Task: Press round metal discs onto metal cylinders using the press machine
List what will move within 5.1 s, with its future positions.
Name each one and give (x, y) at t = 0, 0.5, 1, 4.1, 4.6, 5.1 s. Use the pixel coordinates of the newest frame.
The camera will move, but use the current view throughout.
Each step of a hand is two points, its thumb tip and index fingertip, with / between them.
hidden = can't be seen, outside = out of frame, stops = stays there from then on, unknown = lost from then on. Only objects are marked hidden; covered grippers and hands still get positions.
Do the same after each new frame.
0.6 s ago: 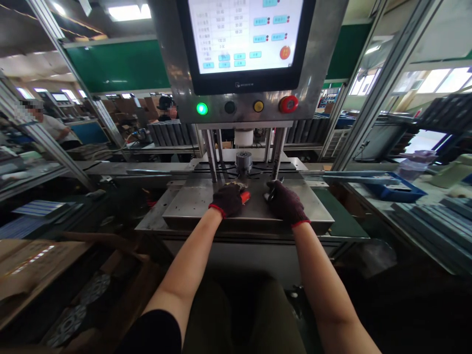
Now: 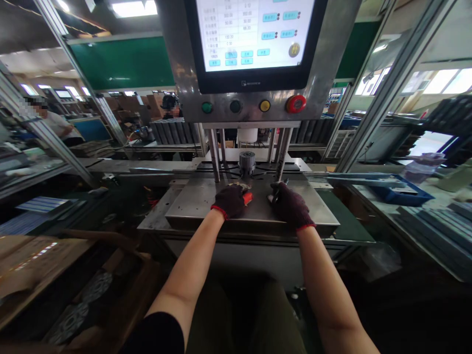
black marker pen: (277, 196) (271, 197) (273, 191) hidden hidden (290, 12)
left hand: (248, 196)/(248, 191) (247, 196)/(249, 191) (259, 207)/(258, 195) (226, 166)/(224, 167) stops

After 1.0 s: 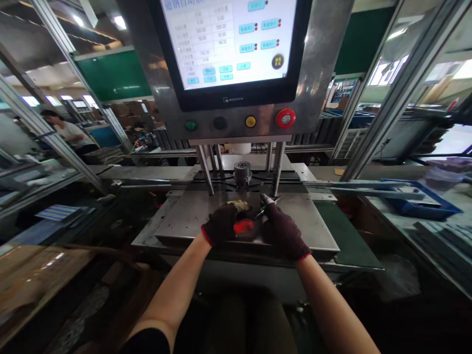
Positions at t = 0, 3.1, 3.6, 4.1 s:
black marker pen: (267, 207) hidden hidden (265, 24)
left hand: (251, 225)/(252, 211) (220, 178)/(219, 179) stops

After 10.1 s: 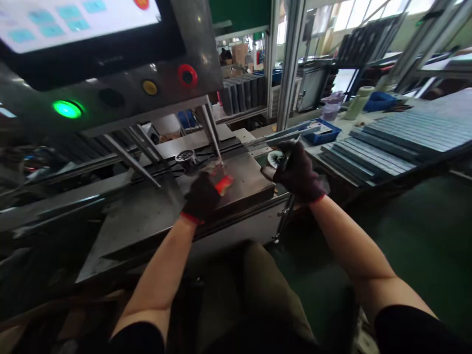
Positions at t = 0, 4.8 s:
black marker pen: (285, 161) (204, 191)
left hand: (230, 179)/(227, 171) (198, 196)/(175, 176)
right hand: (260, 169)/(277, 149) (189, 192)/(191, 186)

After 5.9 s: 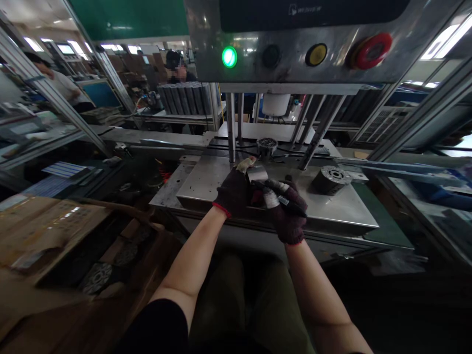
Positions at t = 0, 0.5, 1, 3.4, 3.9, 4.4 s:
black marker pen: (286, 199) (288, 199) (291, 200) (361, 167) (368, 169) (356, 164)
slotted metal cylinder: (257, 176) (256, 175) (257, 175) (260, 173) (265, 153) (270, 138)
left hand: (261, 186)/(256, 162) (261, 187)/(258, 166) (262, 187)/(258, 166) (272, 183)/(266, 157) unknown
right hand: (265, 190)/(264, 185) (266, 188)/(265, 184) (268, 188)/(265, 185) (320, 177)/(352, 160) (334, 173)/(358, 161) (318, 177)/(342, 162)

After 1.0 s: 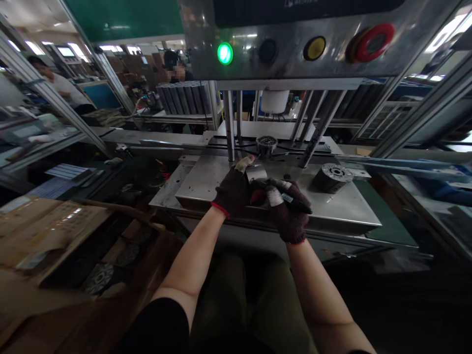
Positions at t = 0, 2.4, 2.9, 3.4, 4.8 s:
black marker pen: (291, 199) (362, 164) (370, 165) (357, 161) hidden
slotted metal cylinder: (256, 174) (258, 172) (263, 152) (268, 136) (265, 139)
left hand: (261, 186)/(257, 165) (271, 182)/(265, 156) unknown
right hand: (267, 187)/(264, 184) (320, 175)/(353, 157) (334, 171)/(360, 158) (318, 174)/(343, 159) unknown

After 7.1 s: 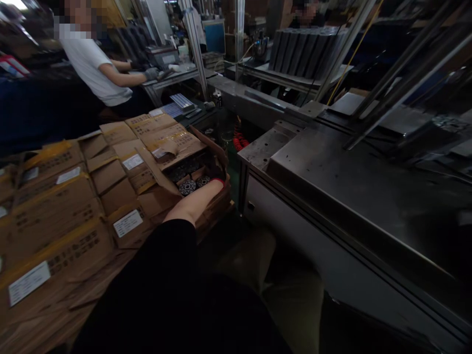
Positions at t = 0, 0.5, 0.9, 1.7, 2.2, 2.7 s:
black marker pen: hidden hidden hidden outside (468, 230) (462, 222)

